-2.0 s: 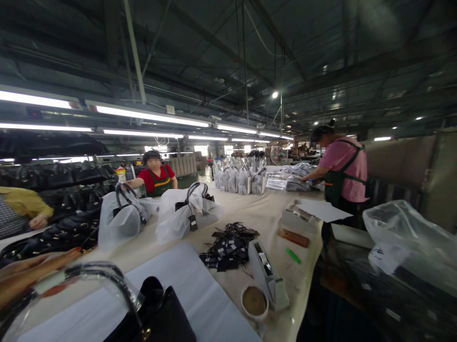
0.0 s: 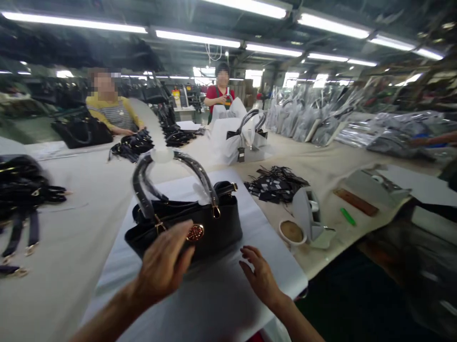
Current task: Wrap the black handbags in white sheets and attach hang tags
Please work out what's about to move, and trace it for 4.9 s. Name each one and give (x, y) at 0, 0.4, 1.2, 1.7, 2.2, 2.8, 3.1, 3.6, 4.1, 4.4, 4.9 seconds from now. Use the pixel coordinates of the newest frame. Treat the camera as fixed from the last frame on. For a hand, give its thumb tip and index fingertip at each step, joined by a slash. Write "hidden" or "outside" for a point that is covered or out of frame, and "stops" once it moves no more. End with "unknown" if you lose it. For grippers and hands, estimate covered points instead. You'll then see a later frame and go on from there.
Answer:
black hang tag with cord: hidden hidden (275, 189) (263, 237) (248, 255) (210, 309) (196, 287) (193, 244) (188, 248) (186, 250) (182, 259)
left hand: (193, 247)/(190, 226) (225, 280)/(231, 261) unknown
right hand: (245, 260)/(240, 249) (262, 202)/(261, 200) (274, 177)/(278, 181) (262, 230)/(262, 230) (247, 249)/(249, 251) (208, 281)/(202, 287) (188, 254)/(193, 263) (165, 214)/(170, 220) (167, 219)/(166, 225) (166, 224)/(167, 224) (171, 236)/(171, 234)

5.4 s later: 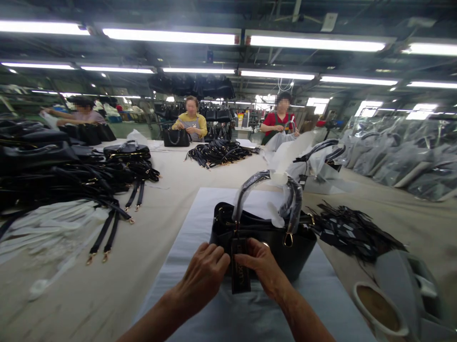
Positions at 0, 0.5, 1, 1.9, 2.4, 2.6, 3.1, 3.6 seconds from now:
black handbag with gold emblem: (263, 245) (263, 245) (263, 245) (263, 245) (263, 245) (263, 245) (266, 246) (253, 247)
black hang tag with cord: (241, 267) (265, 251) (241, 242) (242, 232) (215, 259) (209, 285) (262, 280) (262, 280)
left hand: (226, 257)/(225, 269) (233, 266)/(225, 264) (238, 279)/(236, 266) (221, 251)/(226, 249) (210, 280)/(215, 277) (208, 319)/(212, 310) (279, 240)/(273, 213) (280, 243)/(262, 227)
right hand: (236, 257)/(237, 245) (271, 257)/(261, 248) (239, 249)/(244, 242) (234, 242)/(239, 236) (246, 261)/(247, 244) (250, 267)/(247, 253) (278, 301)/(270, 287) (309, 322)/(299, 310)

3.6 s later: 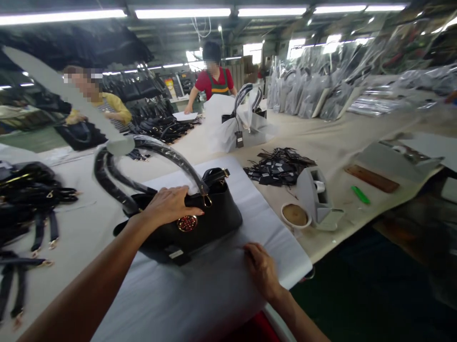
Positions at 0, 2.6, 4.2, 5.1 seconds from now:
white wrapping sheet: (204, 266) (192, 196) (200, 269) (193, 272)
right hand: (248, 253)/(241, 250) (209, 181)/(204, 164) (214, 229)/(201, 225) (198, 227)/(184, 224)

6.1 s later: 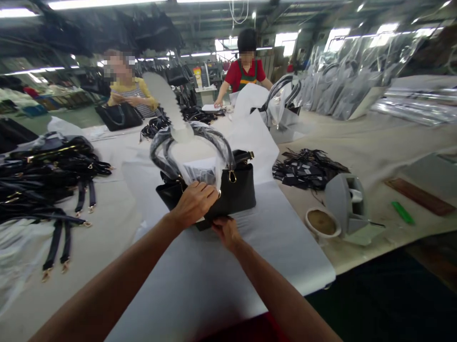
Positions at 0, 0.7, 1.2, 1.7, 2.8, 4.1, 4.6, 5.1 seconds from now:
black handbag with gold emblem: (210, 194) (210, 190) (214, 188) (211, 181) stops
white wrapping sheet: (214, 242) (216, 237) (219, 239) (220, 241) (203, 243) (204, 235) (202, 226) (208, 218)
left hand: (217, 192)/(213, 196) (211, 185)/(211, 190) (210, 185)/(213, 185) (209, 186)/(214, 185) (207, 180)/(210, 183) (205, 189)/(204, 192) (189, 156)/(197, 160) (219, 196)/(215, 176)
right hand: (210, 212)/(208, 213) (288, 227)/(294, 220) (285, 263)/(297, 273) (329, 270)/(331, 249) (223, 192)/(212, 186) (217, 171)/(207, 171) (204, 166)/(199, 148) (200, 157)/(202, 155)

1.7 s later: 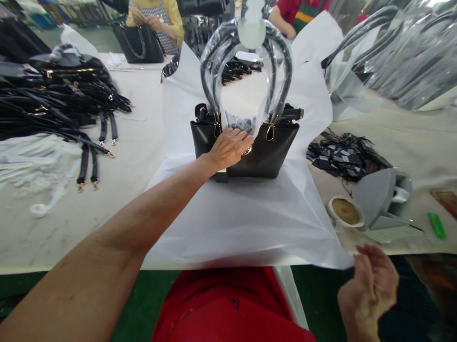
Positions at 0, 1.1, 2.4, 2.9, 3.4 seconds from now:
white wrapping sheet: (243, 199) (231, 196) (233, 189) (234, 180) (238, 175)
left hand: (242, 142)/(247, 143) (246, 133)/(248, 138) (242, 143)/(239, 146) (239, 93)/(245, 102) (253, 155)/(254, 131)
right hand: (356, 253)/(362, 236) (267, 149)/(255, 139) (269, 121)/(253, 120) (252, 111)/(251, 85) (247, 100)/(250, 99)

